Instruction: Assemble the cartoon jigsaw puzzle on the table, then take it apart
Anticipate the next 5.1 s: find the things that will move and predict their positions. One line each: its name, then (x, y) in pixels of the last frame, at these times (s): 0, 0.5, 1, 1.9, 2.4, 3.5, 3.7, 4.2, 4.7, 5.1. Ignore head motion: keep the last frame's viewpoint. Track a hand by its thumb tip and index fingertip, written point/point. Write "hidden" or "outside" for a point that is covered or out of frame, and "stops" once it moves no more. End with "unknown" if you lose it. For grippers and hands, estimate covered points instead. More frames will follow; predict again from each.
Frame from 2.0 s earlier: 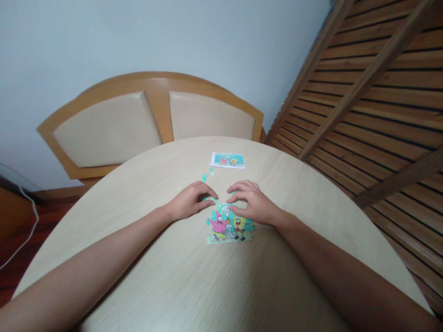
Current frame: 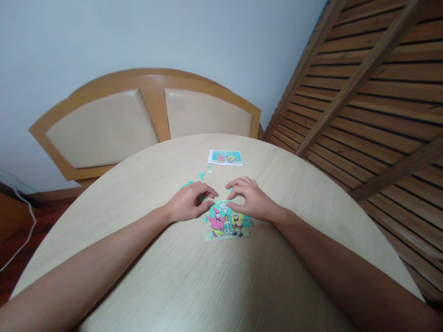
small turquoise puzzle piece: (232, 190) (232, 190) (232, 190) (231, 191) (221, 192) (214, 198) (215, 201) (215, 203) (212, 199) (213, 196)
left hand: (212, 202)/(216, 197) (214, 204)/(217, 199) (219, 211)/(220, 202) (206, 199)/(214, 194) (213, 200)/(224, 199) (214, 200)/(218, 192) (215, 203)/(218, 191) (216, 207)/(217, 200) (213, 202)/(216, 194) (208, 199)/(203, 195)
right hand: (228, 204)/(230, 201) (238, 191)/(233, 185) (237, 191)/(234, 183) (234, 191)/(233, 190) (227, 198)/(220, 193) (228, 200)/(226, 198) stops

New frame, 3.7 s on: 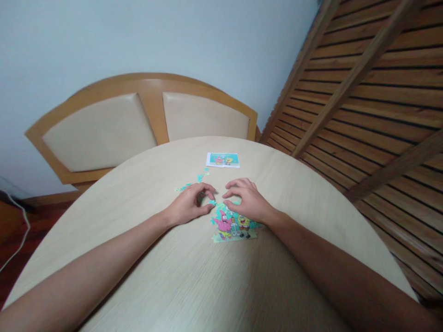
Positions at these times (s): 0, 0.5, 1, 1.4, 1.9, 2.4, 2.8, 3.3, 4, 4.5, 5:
small turquoise puzzle piece: (213, 203) (213, 205) (210, 201) (210, 198) (210, 198) hidden hidden hidden (215, 193) stops
small turquoise puzzle piece: hidden hidden hidden hidden hidden hidden hidden hidden hidden (229, 192) (219, 197)
left hand: (213, 205)/(215, 193) (214, 209)/(215, 202) (210, 204)/(214, 196) (206, 202)/(201, 198) (205, 206)/(209, 205) (214, 208)/(215, 207) (216, 208)/(213, 211) (217, 208)/(215, 212) (210, 200)/(215, 196) (211, 194)/(214, 191) (216, 198)/(218, 198)
right hand: (225, 202)/(224, 199) (225, 202)/(224, 199) (225, 202)/(225, 199) (225, 202)/(224, 199) (225, 202)/(224, 199) (225, 202)/(224, 199) (225, 202)/(224, 199) (225, 202)/(224, 199) (237, 189)/(237, 188) (230, 191)/(229, 191) (222, 198)/(220, 197)

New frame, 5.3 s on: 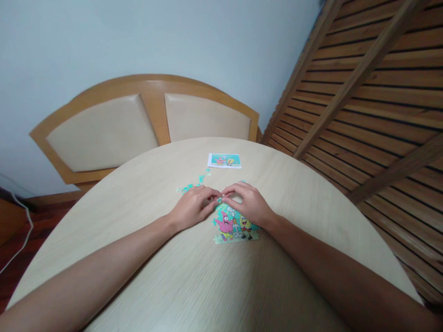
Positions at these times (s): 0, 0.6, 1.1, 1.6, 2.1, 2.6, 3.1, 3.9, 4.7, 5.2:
left hand: (219, 203)/(222, 199) (214, 198)/(216, 195) (212, 200)/(213, 201) (213, 200)/(214, 201) (210, 204)/(213, 202) (211, 205)/(213, 202) (207, 194)/(210, 194) (201, 187)/(208, 186) (182, 185)/(180, 186) (187, 190)/(184, 190)
right hand: (223, 199)/(222, 196) (222, 209)/(222, 205) (224, 206)/(223, 204) (224, 206)/(223, 205) (223, 207)/(223, 205) (223, 207)/(223, 206) (225, 201)/(224, 203) (232, 192)/(227, 192) stops

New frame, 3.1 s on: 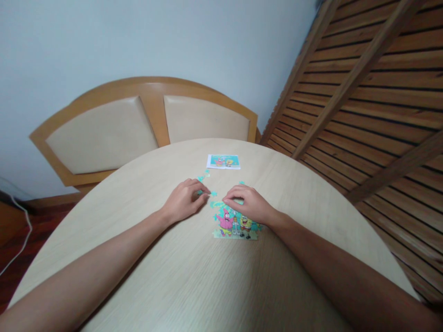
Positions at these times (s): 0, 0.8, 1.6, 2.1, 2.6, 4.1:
teal puzzle piece: hidden (191, 205) (191, 205) (191, 205) (191, 205) (207, 216)
left hand: (206, 195)/(209, 195) (201, 188)/(207, 186) (181, 187)/(180, 187) (187, 191)/(184, 191) (191, 201)/(186, 197) (203, 220)/(209, 218)
right hand: (224, 201)/(223, 203) (231, 193)/(227, 193) stops

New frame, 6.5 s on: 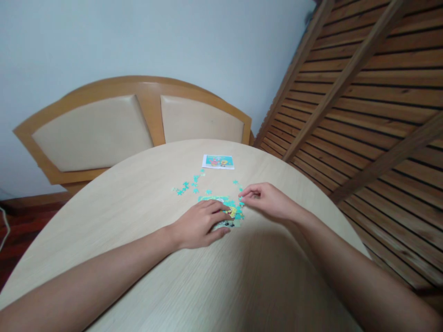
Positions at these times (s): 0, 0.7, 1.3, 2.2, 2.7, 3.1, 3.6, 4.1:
teal puzzle piece: (242, 198) (243, 213) stops
pale green puzzle piece: hidden hidden hidden hidden (256, 195) (258, 203) (249, 218) (247, 220)
right hand: (241, 201)/(238, 201) (246, 213)/(243, 212) (244, 215)/(243, 217) (244, 196)/(240, 187) (258, 195)/(255, 196) (257, 204)/(254, 202) (247, 220)/(249, 221) (247, 219)/(248, 221)

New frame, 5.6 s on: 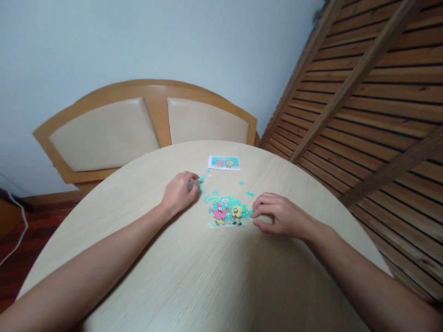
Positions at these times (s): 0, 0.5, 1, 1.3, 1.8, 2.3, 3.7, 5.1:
pale green puzzle piece: hidden (182, 188) (201, 189) (232, 207) (237, 208) (249, 211) (247, 221) (249, 221)
left hand: (195, 184)/(198, 181) (180, 191)/(180, 191) (200, 189)/(202, 191) (232, 210)/(232, 209) (237, 210)/(234, 211) (236, 218)/(241, 214) (234, 227)/(243, 222) (206, 191)/(212, 186)
right hand: (255, 220)/(254, 221) (252, 222)/(246, 216) (249, 224)/(244, 216) (245, 209)/(242, 205) (235, 214)/(235, 206) (249, 217)/(241, 208) (252, 223)/(246, 218) (251, 210)/(244, 206)

